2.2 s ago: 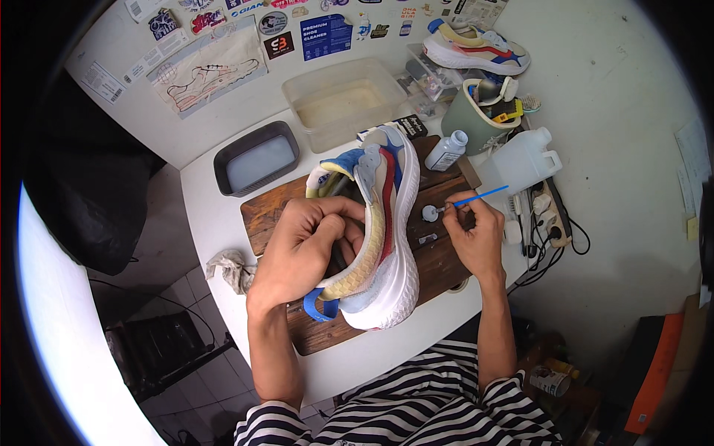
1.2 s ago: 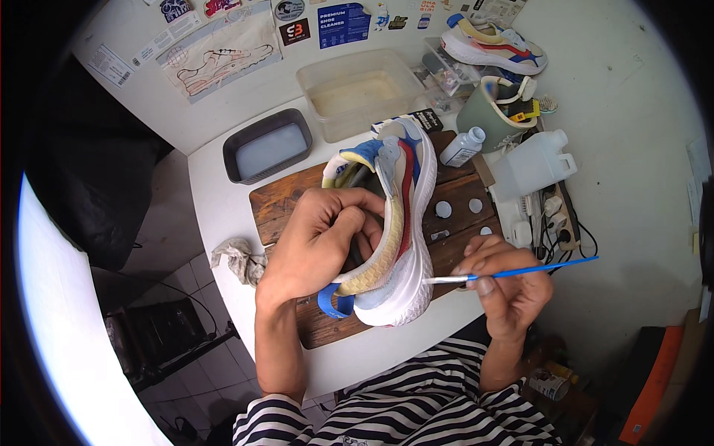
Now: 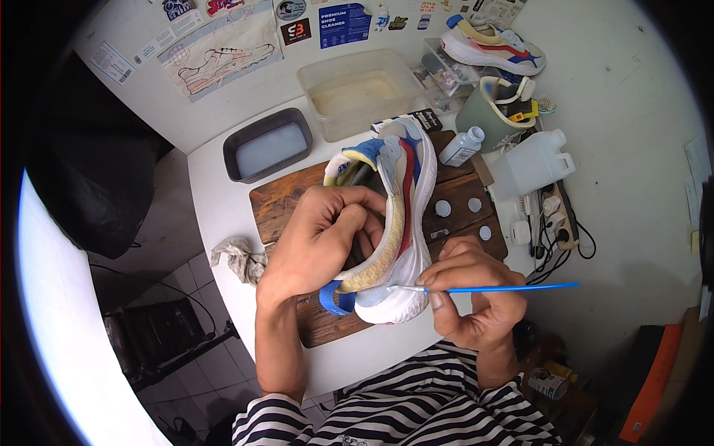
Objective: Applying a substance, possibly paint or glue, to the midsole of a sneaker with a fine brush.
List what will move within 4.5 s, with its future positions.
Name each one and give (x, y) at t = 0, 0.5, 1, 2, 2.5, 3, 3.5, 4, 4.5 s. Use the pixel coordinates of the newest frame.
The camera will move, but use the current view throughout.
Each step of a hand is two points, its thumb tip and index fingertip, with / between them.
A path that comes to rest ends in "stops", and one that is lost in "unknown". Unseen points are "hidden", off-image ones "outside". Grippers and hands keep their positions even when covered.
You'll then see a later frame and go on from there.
multicolored sneaker with white sole: (394, 222) (394, 222) (394, 223) (393, 223) (394, 223) (393, 222) (394, 222) (396, 222) (390, 237)
thin blue paintbrush: (485, 289) (489, 306) (491, 298) (487, 268) (490, 280) (474, 322) (484, 298) (495, 280) (539, 219)
right hand: (426, 294)/(435, 286) (430, 296)/(437, 289) (431, 290)/(439, 283) (429, 282)/(434, 274) (428, 285)/(436, 277) (415, 309)/(422, 300) (432, 288)/(439, 281) (439, 280)/(451, 271) (514, 223)/(517, 211)

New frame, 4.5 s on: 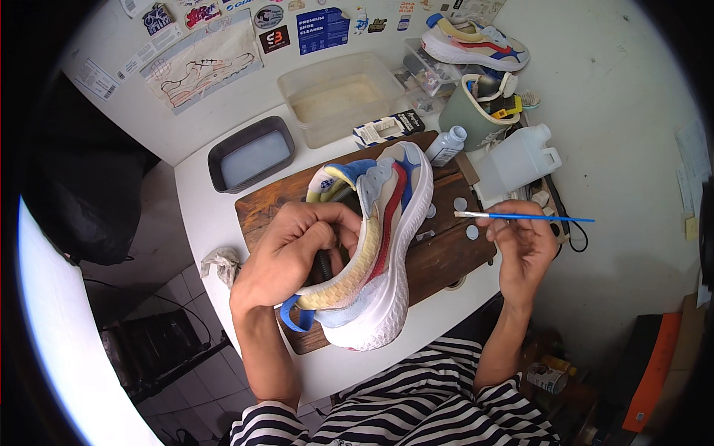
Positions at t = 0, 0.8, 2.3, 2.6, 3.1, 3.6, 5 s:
thin blue paintbrush: (524, 216) (472, 199) (458, 307) (466, 291) (460, 296) (456, 271) (463, 246)
right hand: (499, 221)/(501, 209) (448, 208)/(451, 201) (408, 308)/(415, 301) (420, 295)/(429, 284) (415, 301)/(419, 293) (403, 302)/(395, 293) (412, 280)/(409, 273)

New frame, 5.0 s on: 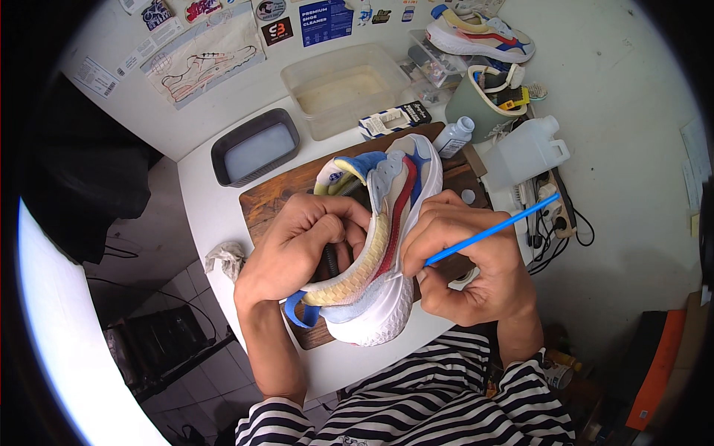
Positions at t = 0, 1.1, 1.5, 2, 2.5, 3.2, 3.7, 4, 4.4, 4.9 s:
thin blue paintbrush: (475, 239) (475, 293) (473, 292) (482, 288) (470, 301) (477, 279) (521, 236) (505, 210) (478, 198) (485, 199)
left hand: (338, 229)/(368, 233) (339, 228)/(368, 238) (338, 224)/(370, 232) (340, 226)/(369, 233) (338, 225)/(370, 234) (337, 225)/(369, 233) (356, 227)/(358, 247) (363, 241)/(342, 252) (358, 248)/(340, 260) (354, 226)/(348, 244)
right hand: (423, 274)/(420, 267) (418, 294)/(426, 291) (413, 296)/(421, 290) (427, 289)/(435, 286) (416, 298)/(425, 293) (424, 286)/(431, 277) (490, 246)/(495, 233) (481, 211)/(481, 202) (455, 204)/(456, 196) (463, 204)/(464, 194)

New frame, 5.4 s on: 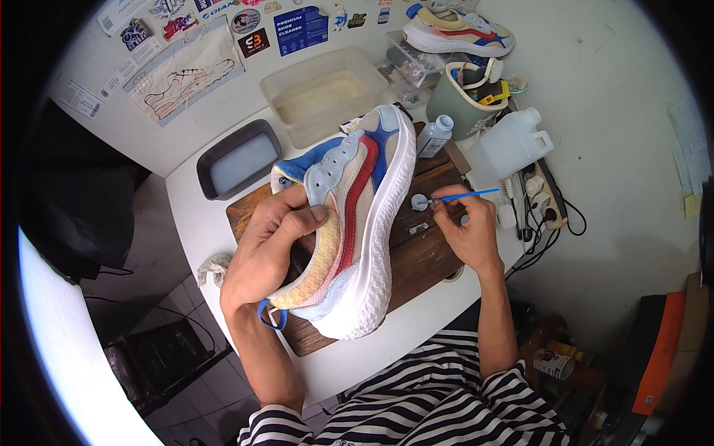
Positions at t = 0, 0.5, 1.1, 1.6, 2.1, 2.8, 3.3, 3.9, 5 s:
multicolored sneaker with white sole: (345, 221) (353, 197) (352, 157) hidden hidden hidden hidden hidden hidden
thin blue paintbrush: (461, 196) (494, 204) (509, 337) (502, 341) (499, 339) (496, 345) (496, 347) (496, 341) (492, 351)
left hand: (322, 211)/(340, 218) (320, 199)/(338, 202) (339, 242)/(337, 180) unknown
right hand: (439, 205)/(441, 196) (465, 203)/(468, 192) (477, 333)/(504, 321) (463, 322)/(486, 307) (465, 317)/(488, 306) (457, 330)/(478, 318) (458, 329)/(469, 318) (461, 328)/(475, 314) (454, 330)/(473, 326)

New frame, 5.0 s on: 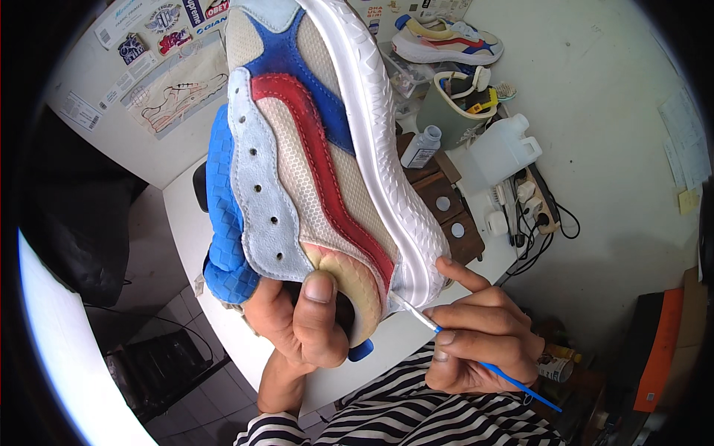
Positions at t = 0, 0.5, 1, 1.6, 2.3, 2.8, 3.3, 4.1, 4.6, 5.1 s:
multicolored sneaker with white sole: hidden hidden (315, 168) (313, 169) (309, 171) (309, 172) (309, 172) (309, 173) (317, 177) (325, 179)
thin blue paintbrush: (476, 356) (479, 355) (484, 349) (486, 343) (489, 345) (487, 337) (488, 338) (488, 334) (496, 338) (505, 336)
right hand: (440, 336)/(456, 331) (442, 337)/(458, 333) (447, 325)/(458, 314) (443, 327)/(458, 313) (456, 329)/(476, 316) (453, 313)/(464, 301) (447, 314)/(458, 303) (453, 316)/(466, 300) (449, 311)/(461, 302) (451, 306)/(462, 297)

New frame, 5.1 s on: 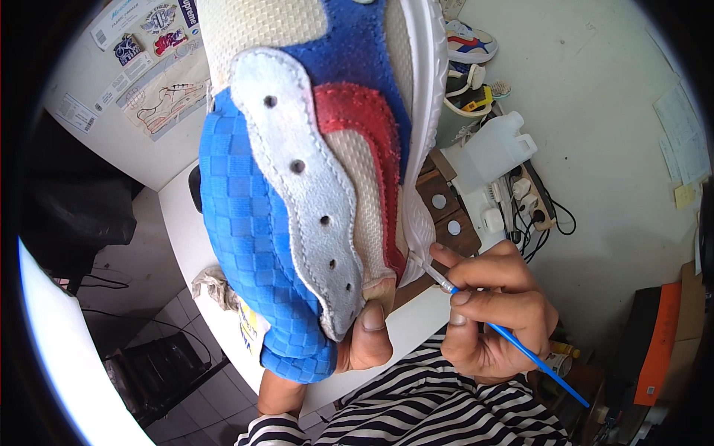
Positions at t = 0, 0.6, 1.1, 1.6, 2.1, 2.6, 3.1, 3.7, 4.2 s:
multicolored sneaker with white sole: (320, 178) (324, 182) (314, 180) (308, 175) (310, 174) (303, 177) (309, 171) (313, 170) (320, 172)
thin blue paintbrush: (501, 330) (501, 330) (493, 336) (467, 340) (462, 334) (457, 341) (490, 315) (481, 321) (494, 302)
left hand: (370, 325)/(365, 242) (366, 326)/(358, 240) (359, 311)/(345, 233) (358, 312)/(334, 240) (352, 293)/(321, 222) (332, 286)/(301, 217) (303, 287)/(280, 216) (290, 282)/(274, 222) (319, 282)/(283, 209)
right hand: (447, 301)/(457, 292) (446, 301)/(457, 293) (453, 312)/(465, 300) (438, 310)/(446, 306) (429, 306)/(441, 300) (435, 314)/(447, 308) (458, 300)/(476, 291) (449, 304)/(466, 293) (460, 293)/(474, 281)

